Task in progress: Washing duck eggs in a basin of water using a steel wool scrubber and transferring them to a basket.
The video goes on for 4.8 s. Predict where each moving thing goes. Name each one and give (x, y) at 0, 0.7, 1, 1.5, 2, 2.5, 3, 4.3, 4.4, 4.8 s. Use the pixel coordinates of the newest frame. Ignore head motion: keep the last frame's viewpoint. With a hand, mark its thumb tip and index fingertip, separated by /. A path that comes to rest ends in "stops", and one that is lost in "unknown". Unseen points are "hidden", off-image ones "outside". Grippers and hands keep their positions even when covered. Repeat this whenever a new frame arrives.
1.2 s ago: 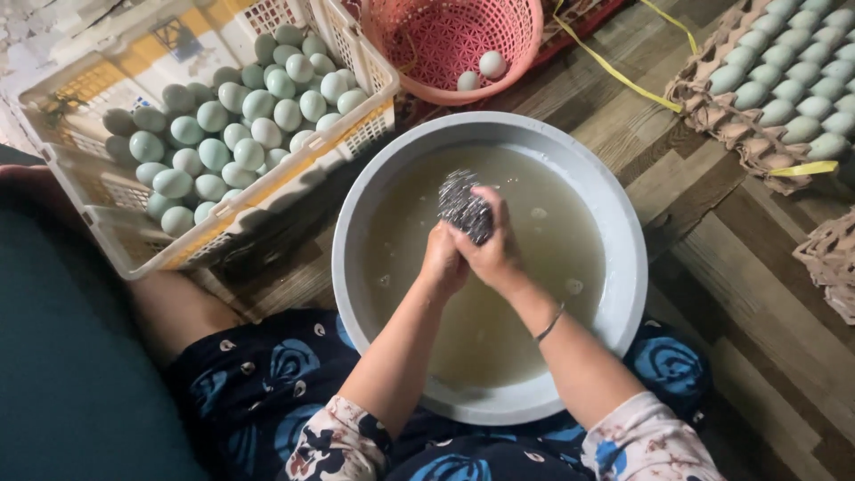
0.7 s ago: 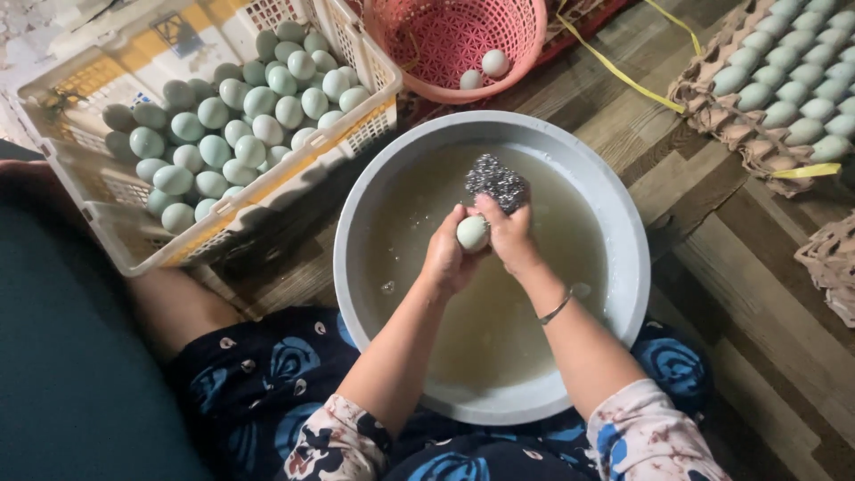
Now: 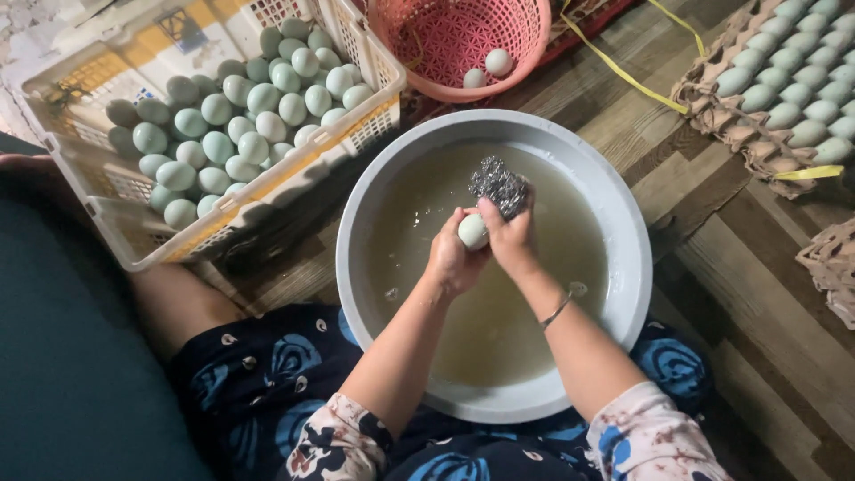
steel wool scrubber: (498, 187) (484, 197) (491, 193) (484, 189) (495, 182) (497, 208) (498, 208) (490, 196) (499, 190) (496, 190)
left hand: (460, 209)/(480, 215) (459, 206)/(479, 212) (459, 208)/(480, 211) (461, 209)/(473, 216) (470, 212)/(483, 221) (477, 250)/(457, 212) (468, 216)/(462, 214) (461, 209)/(476, 219) stops
right hand: (490, 198)/(514, 180) (466, 213)/(500, 184) (478, 208)/(512, 182) (471, 204)/(503, 176) (485, 197)/(511, 177) (500, 229)/(501, 187) (498, 228)/(503, 185) (474, 205)/(500, 184) (476, 197)/(497, 189) (477, 198)/(503, 186)

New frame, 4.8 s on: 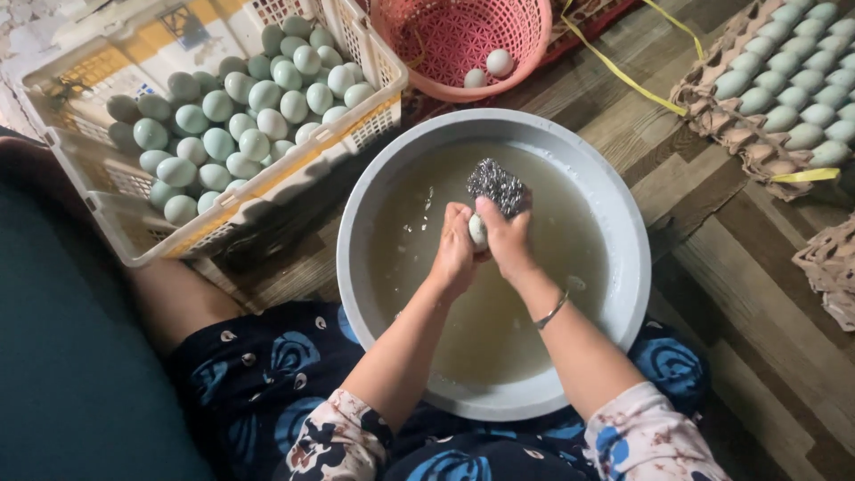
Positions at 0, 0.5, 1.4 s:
steel wool scrubber: (496, 187) (491, 194) (486, 205)
left hand: (463, 211)/(476, 219) (463, 210)/(473, 218) (461, 213)/(471, 195)
right hand: (477, 195)/(502, 183) (473, 209)/(507, 183) (465, 217)/(503, 186)

